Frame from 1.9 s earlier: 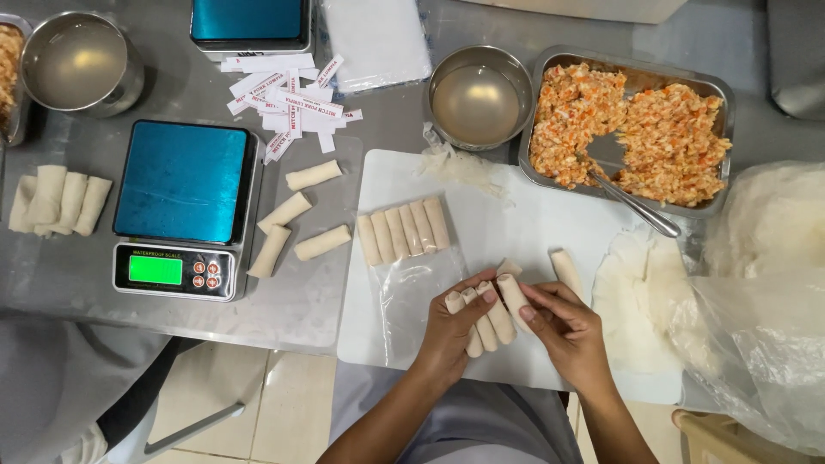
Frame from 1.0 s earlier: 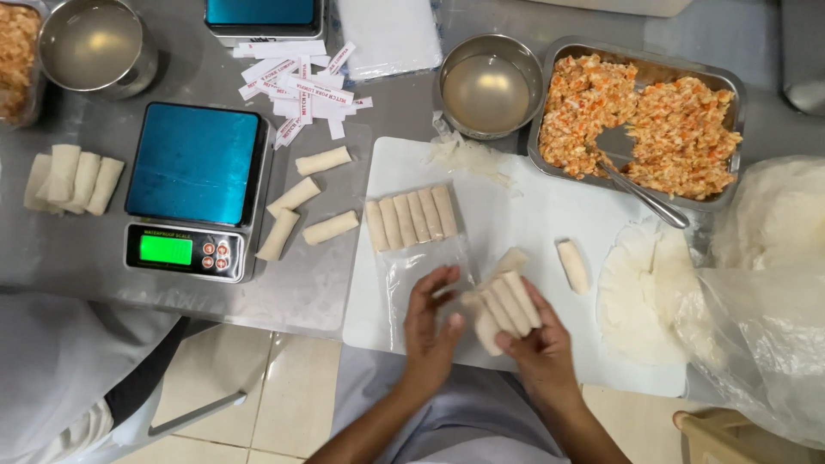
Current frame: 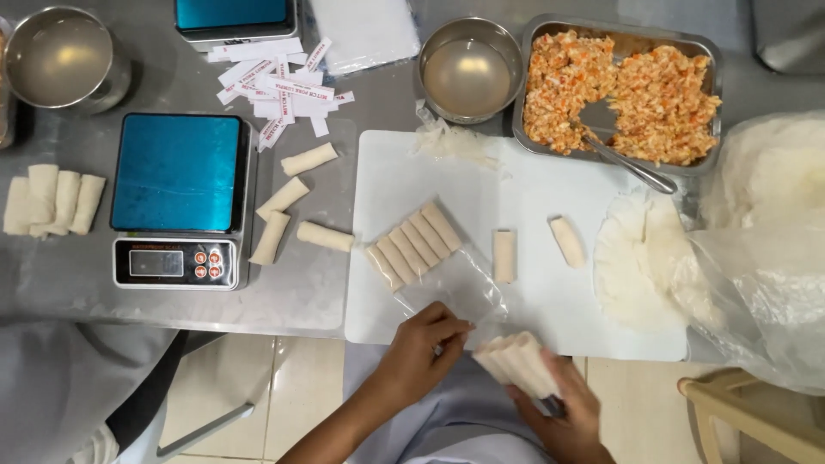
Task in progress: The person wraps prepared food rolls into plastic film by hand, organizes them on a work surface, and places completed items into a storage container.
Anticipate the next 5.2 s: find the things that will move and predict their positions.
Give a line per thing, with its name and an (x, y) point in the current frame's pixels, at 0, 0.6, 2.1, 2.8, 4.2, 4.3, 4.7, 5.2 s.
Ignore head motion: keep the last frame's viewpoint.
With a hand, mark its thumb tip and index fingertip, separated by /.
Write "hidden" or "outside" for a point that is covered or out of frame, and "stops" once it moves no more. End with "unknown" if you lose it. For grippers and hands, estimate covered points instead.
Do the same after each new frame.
bunch of four spring rolls: (518, 365) (485, 345) hidden (436, 294) stops
left hand: (463, 339)/(476, 329) (475, 349)/(484, 344) (468, 337)/(447, 283) (493, 387)/(482, 361) (436, 344)/(408, 291) (417, 335)/(388, 286) (398, 305)/(389, 279) (421, 265)/(405, 238)
right hand: (516, 386)/(548, 349) (476, 374)/(493, 319) (482, 338)/(476, 309) (540, 312)/(543, 309) (460, 322)/(450, 312) (463, 321)/(452, 314) (447, 329)/(441, 321) (465, 336)/(461, 322)

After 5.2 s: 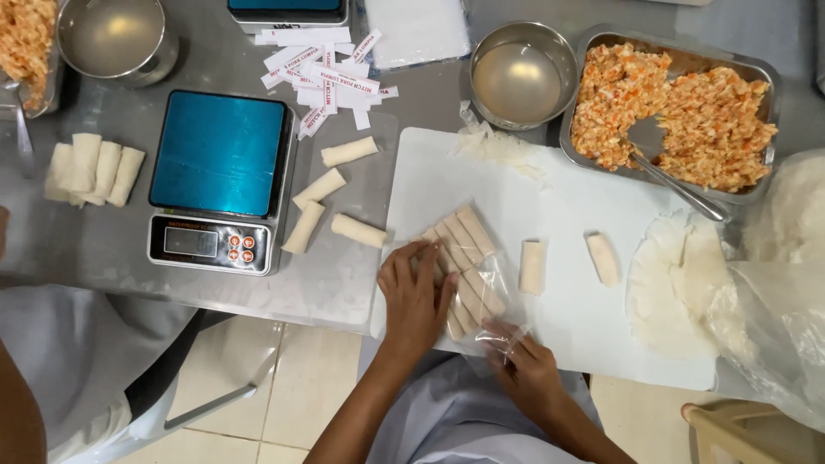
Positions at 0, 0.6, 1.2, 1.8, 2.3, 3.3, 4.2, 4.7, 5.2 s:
single spring roll: (531, 267) (531, 267) (561, 271) (577, 265) (566, 289) (550, 289) (557, 305) (558, 318) (518, 304)
single spring roll: (602, 259) (602, 259) (606, 262) (590, 272) (583, 288) (574, 289) (579, 295) (563, 299) (518, 288)
left hand: (454, 272)/(440, 243) (501, 321)/(498, 284) (552, 287)/(552, 246) (568, 280)/(572, 274) (567, 296)/(563, 266) (557, 302)/(550, 280) (557, 311)/(563, 285) (550, 334)/(554, 280) (510, 317)/(507, 280)
right hand: (489, 346)/(486, 331) (523, 347)/(518, 335) (611, 274)/(619, 251) (589, 292)/(600, 262) (596, 299)/(589, 279) (579, 314)/(591, 287) (577, 330)/(589, 286) (556, 336)/(565, 291) (527, 316)/(526, 277)

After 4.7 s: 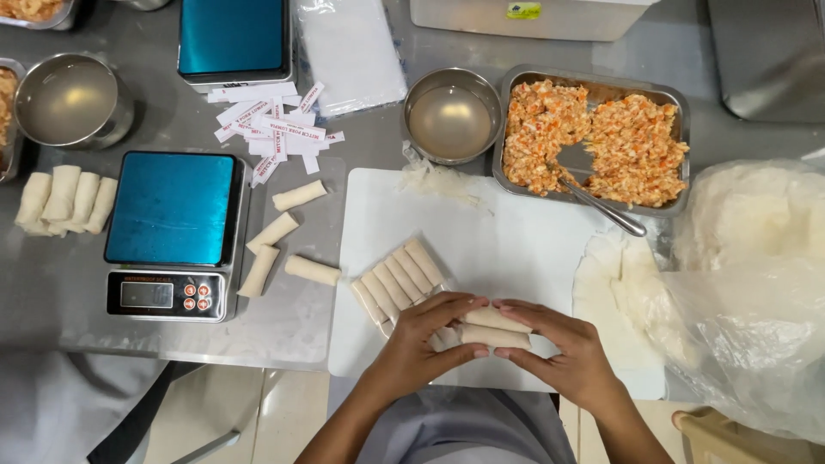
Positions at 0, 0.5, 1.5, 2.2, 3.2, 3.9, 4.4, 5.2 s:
clear plastic bag of spring rolls: (406, 296) (406, 296) (406, 296) (403, 314) (404, 316) stops
bunch of four spring rolls: (414, 331) (414, 331) (414, 331) (412, 335) (415, 342) (411, 338) (408, 344) (419, 349)
single spring roll: (495, 338) (458, 327) (487, 137) (548, 221) (468, 325) (461, 323) (429, 311) (429, 313)
single spring roll: (498, 318) (457, 311) (492, 125) (561, 225) (481, 319) (476, 318) (434, 296) (434, 295)
left hand: (486, 354)/(486, 301) (450, 340)/(444, 305) (336, 303)/(341, 306) (470, 367)/(478, 328) (474, 299)/(476, 294) (486, 300)/(479, 306) (422, 283)/(439, 255) (426, 339)/(408, 291)
right hand: (499, 355)/(501, 310) (470, 338)/(465, 300) (487, 140)/(494, 121) (570, 234)/(586, 201) (472, 331)/(487, 312) (486, 353)/(506, 316) (478, 341)/(499, 286) (473, 341)/(493, 281)

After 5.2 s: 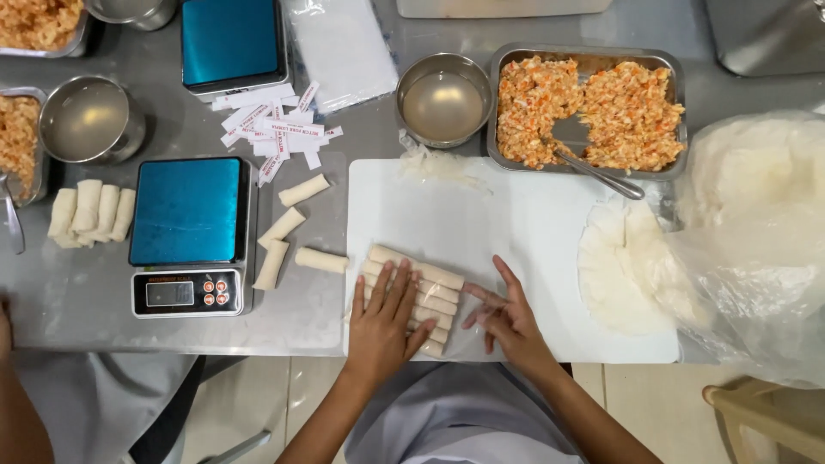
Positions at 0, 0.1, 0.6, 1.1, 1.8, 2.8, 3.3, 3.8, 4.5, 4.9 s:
clear plastic bag of spring rolls: (419, 303) (420, 303) (413, 295) (416, 295) (413, 301) (442, 306) (801, 338) outside outside outside
left hand: (437, 318)/(417, 273) (437, 321)/(421, 275) (463, 335)/(449, 287) (396, 278)/(397, 253) (432, 293)/(425, 259) (496, 292)/(498, 292) (447, 301)/(447, 282) (345, 282)/(337, 270) (357, 287)/(350, 273) (358, 289)/(351, 276)
right hand: (483, 317)/(499, 258) (484, 314)/(506, 254) (491, 306)/(503, 258) (486, 331)/(490, 277) (482, 334)/(488, 274) (477, 324)/(496, 329) unknown

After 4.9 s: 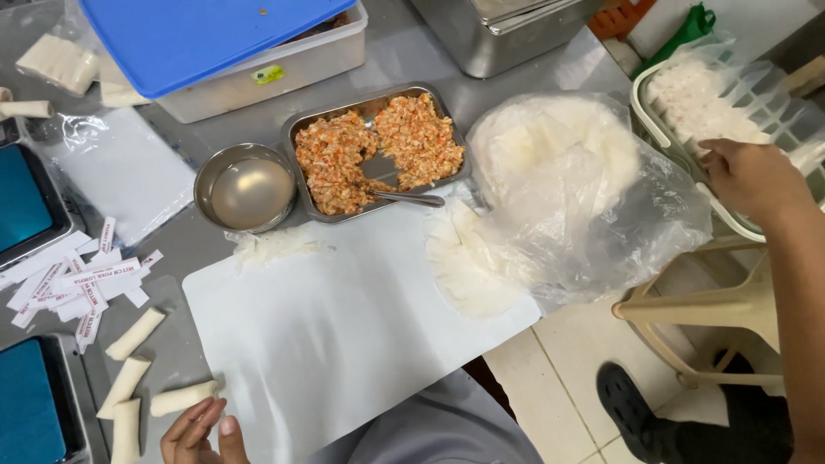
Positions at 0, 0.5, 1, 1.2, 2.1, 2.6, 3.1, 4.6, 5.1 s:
clear plastic bag of spring rolls: (785, 178) (782, 186) (778, 194) (778, 194) (778, 194) (778, 194) (778, 194) (791, 184) (798, 177)
pale green plastic basket: (724, 142) (724, 142) (724, 142) (724, 142) (724, 142) (724, 142) (724, 142) (737, 138) (743, 135)
row of bagged spring roll packs: (703, 106) (694, 98) (714, 129) (714, 129) (717, 152) (730, 143) (737, 150) (723, 120) (719, 126)
left hand: (230, 414)/(219, 404) (230, 411)/(224, 403) (237, 407)/(233, 396) (324, 342)/(319, 326) (707, 113)/(679, 98) (712, 87)/(706, 96) (789, 103)/(770, 71) (712, 183)/(714, 200) (707, 176)/(723, 185)
right hand: (719, 156)/(702, 144) (695, 114)/(676, 112) (762, 88)/(765, 74) (814, 141)/(811, 136) (753, 125)/(746, 115) (795, 111)/(787, 115) (797, 122)/(798, 109) outside/(805, 144) outside/(776, 153)

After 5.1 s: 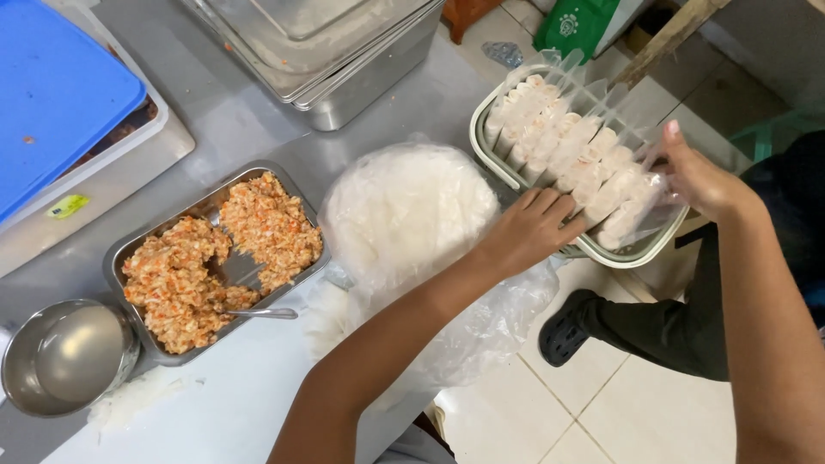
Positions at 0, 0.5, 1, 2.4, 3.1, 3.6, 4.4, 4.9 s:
pale green plastic basket: (577, 168) (577, 169) (590, 166) (378, 267) stops
row of bagged spring roll packs: (563, 148) (561, 147) (539, 139) stops
thin round spring roll wrappers: (325, 322) (325, 322) (325, 322) (344, 388) (345, 391) (328, 382) (327, 370) (338, 374)
left hand: (560, 207)/(575, 218) (553, 210)/(573, 219) (536, 318)/(547, 292) outside/(279, 457) (325, 374)/(326, 352) (352, 371)/(363, 375) (289, 381)/(302, 383) (309, 372)/(335, 377)
right hand: (672, 121)/(633, 155) (662, 116)/(631, 142) (660, 102)/(613, 139) (388, 343)/(395, 346) (381, 348)/(386, 336) (370, 379)/(378, 350) (394, 344)/(408, 335) (391, 331)/(400, 342)

